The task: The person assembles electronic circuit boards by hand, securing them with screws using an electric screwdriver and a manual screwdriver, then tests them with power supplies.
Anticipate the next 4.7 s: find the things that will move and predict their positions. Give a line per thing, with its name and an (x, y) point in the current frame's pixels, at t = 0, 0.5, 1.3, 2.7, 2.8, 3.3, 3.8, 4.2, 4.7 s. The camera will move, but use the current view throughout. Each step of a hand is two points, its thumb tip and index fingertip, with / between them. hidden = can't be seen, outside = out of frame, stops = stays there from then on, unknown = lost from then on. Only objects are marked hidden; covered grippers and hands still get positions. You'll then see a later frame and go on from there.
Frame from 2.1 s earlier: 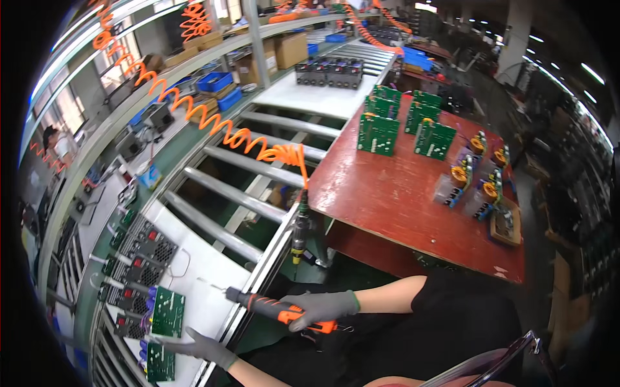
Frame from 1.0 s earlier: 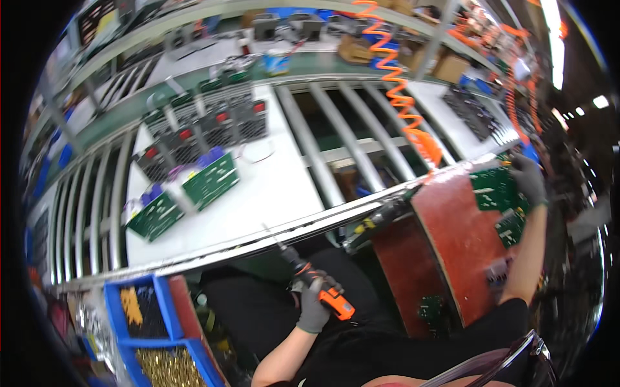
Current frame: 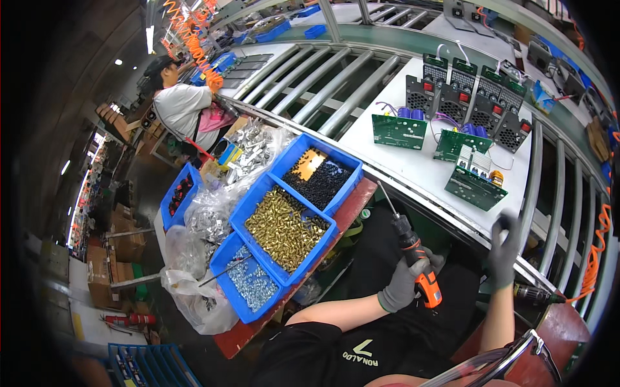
orange and black electric screwdriver: (415, 256) (425, 263) (420, 266) (394, 282) (394, 282) (394, 290) (390, 293) (389, 293) (384, 294)
left hand: (424, 261)/(430, 254) (340, 190)/(339, 184) (315, 165)/(312, 166) (338, 227)/(350, 221) (339, 227)/(350, 221) (332, 234)/(349, 225) (202, 299)/(200, 303) (198, 287)/(200, 286) (188, 247)/(185, 243)
right hand: (489, 230)/(497, 216) (425, 307)/(420, 276) (421, 306)/(419, 280) (403, 324)/(406, 292) (404, 323)/(406, 292) (406, 328)/(398, 300) (409, 330)/(397, 301) (406, 330)/(397, 301) (397, 332)/(394, 302)

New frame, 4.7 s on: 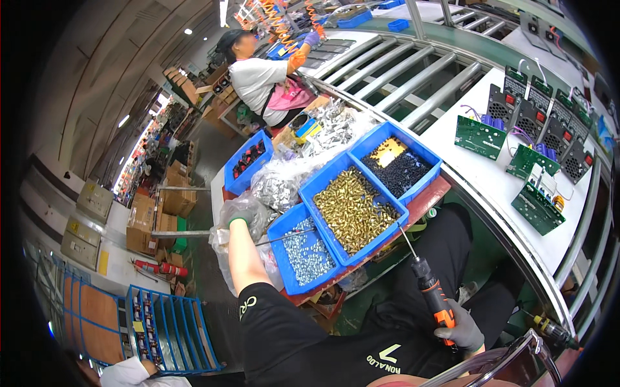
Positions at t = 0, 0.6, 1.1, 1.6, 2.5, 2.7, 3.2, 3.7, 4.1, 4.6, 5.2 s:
orange and black electric screwdriver: (433, 295) (425, 292) (434, 291) (462, 291) (500, 297) (501, 298) (516, 299) (516, 296) (519, 292) stops
left hand: (245, 210)/(243, 206) (244, 207)/(242, 203) (240, 208)/(238, 202) (401, 187)/(405, 177) (483, 185)/(485, 177) (482, 187)/(484, 181) (511, 195)/(511, 190) (542, 180)/(541, 180) (569, 185)/(568, 184) (564, 205)/(561, 204) (563, 207)/(561, 207)
right hand: (434, 336)/(439, 306) (428, 331)/(434, 302) (437, 331)/(439, 304) (455, 330)/(463, 301) (482, 332)/(490, 309) (484, 332)/(492, 309) (495, 327)/(503, 311) (497, 322)/(505, 305) (501, 319)/(508, 302) (505, 309)/(503, 302) (502, 310)/(506, 300)

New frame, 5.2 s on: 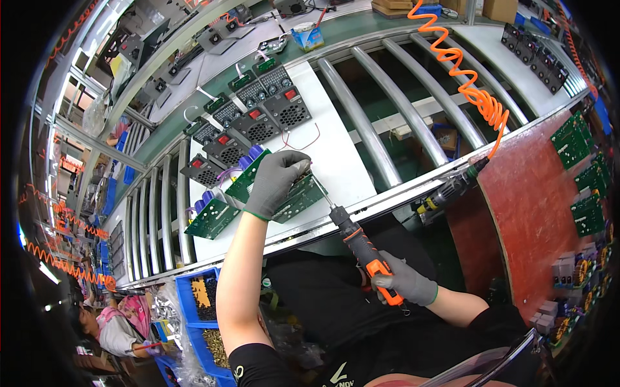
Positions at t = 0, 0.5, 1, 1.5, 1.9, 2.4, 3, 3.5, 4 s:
right hand: (369, 282)/(367, 267) (374, 281)/(367, 262) (378, 276)/(371, 265) (378, 278)/(373, 265) (381, 275)/(372, 260) (382, 276)/(375, 265) (387, 275)/(376, 269) stops

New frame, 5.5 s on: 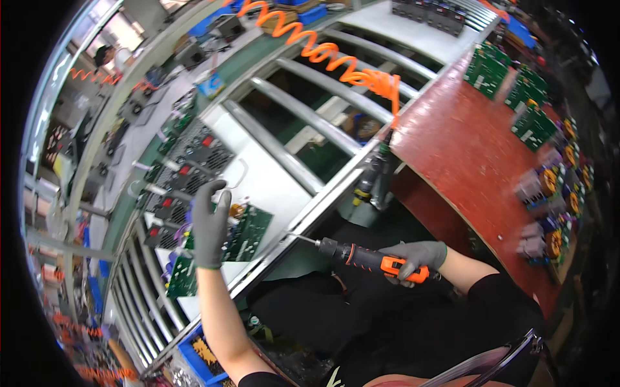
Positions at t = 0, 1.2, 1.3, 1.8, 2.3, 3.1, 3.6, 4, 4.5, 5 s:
orange and black electric screwdriver: (368, 259) hidden hidden hidden hidden (456, 227) stops
blue-handled needle-nose pliers: hidden hidden hidden (579, 213) (579, 213) (344, 241) (334, 230) (292, 205) (280, 208) (360, 251)
left hand: (231, 197)/(228, 186) (238, 229)/(239, 197) (238, 228)/(238, 200) (237, 222)/(240, 197) (239, 226)/(239, 198) (339, 234)/(358, 232) (269, 224)/(264, 211) (233, 210)/(234, 214) (234, 207)/(235, 210) (224, 211)/(220, 203)
right hand: (399, 279)/(376, 270) (417, 229)/(425, 222) (402, 254)/(404, 240) (594, 214)/(595, 213) (578, 228)/(577, 230) (382, 266)/(381, 246) (359, 251)/(337, 252) (312, 218)/(309, 213) (302, 213)/(302, 213) (378, 261)/(374, 255)

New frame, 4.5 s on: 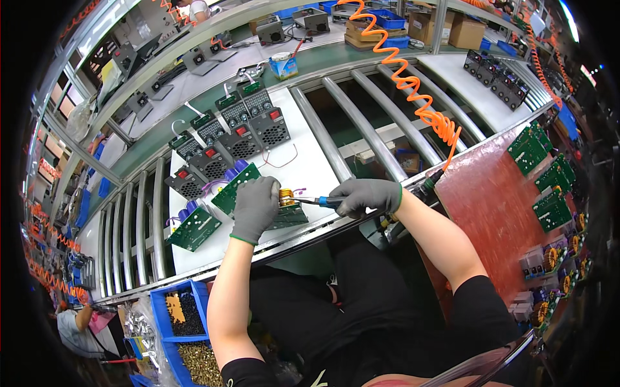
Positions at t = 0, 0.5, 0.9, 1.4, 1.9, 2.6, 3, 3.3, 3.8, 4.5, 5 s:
orange and black electric screwdriver: (455, 280) (455, 280) (454, 281) (452, 283) (451, 284) (364, 263) (352, 277) (351, 261) stops
green circuit board with copper coil: (286, 213) (274, 213) (281, 217) (270, 216) (270, 216) (270, 216) (279, 218) stops
blue-handled needle-nose pliers: (323, 201) (374, 268) (417, 262) (446, 255) stops
left hand: (276, 184)/(274, 188) (265, 183)/(263, 175) (294, 202)/(290, 192) (297, 191)/(284, 176) (399, 279)/(395, 267) (356, 252)/(367, 234) (293, 181)/(289, 182) stops
right hand: (341, 213)/(340, 214) (385, 283)/(382, 278) (439, 267)/(450, 264) (449, 265)/(453, 267) (445, 295)/(449, 288) (405, 285)/(355, 293) (371, 305)/(351, 282) (365, 292)/(354, 269) (361, 286)/(350, 265) (367, 277)/(352, 276) (369, 276)/(353, 274)

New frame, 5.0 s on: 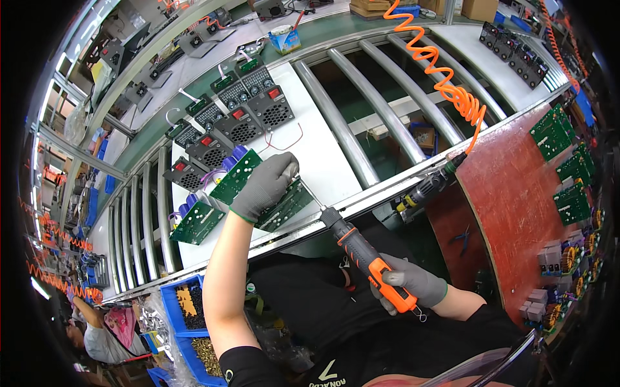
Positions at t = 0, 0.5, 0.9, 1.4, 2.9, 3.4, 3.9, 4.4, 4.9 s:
orange and black electric screwdriver: (364, 254) (365, 255) (365, 257) (422, 253) (380, 270) (359, 269) (352, 281) (307, 280) (318, 300)
green circuit board with copper coil: (287, 205) (286, 205) (283, 205) (258, 193) (299, 142) stops
green circuit board with copper coil: (572, 204) (572, 204) (572, 204) (572, 204) (572, 204) (570, 206) (362, 190) (262, 210) (265, 210)
left hand: (294, 167)/(291, 171) (294, 167)/(292, 171) (293, 168)/(292, 168) (308, 192)/(303, 190) (356, 245)/(383, 248) (330, 247)/(354, 248) (319, 272)/(345, 257) (273, 282)/(292, 261) (250, 302)/(246, 290)
right hand: (383, 277)/(366, 270) (386, 273)/(369, 271) (386, 271)/(370, 271) (436, 273)/(416, 259) (505, 192)/(508, 188) (576, 187)/(576, 183) (391, 163)/(392, 151) (294, 193)/(288, 179) (345, 320)/(320, 303)

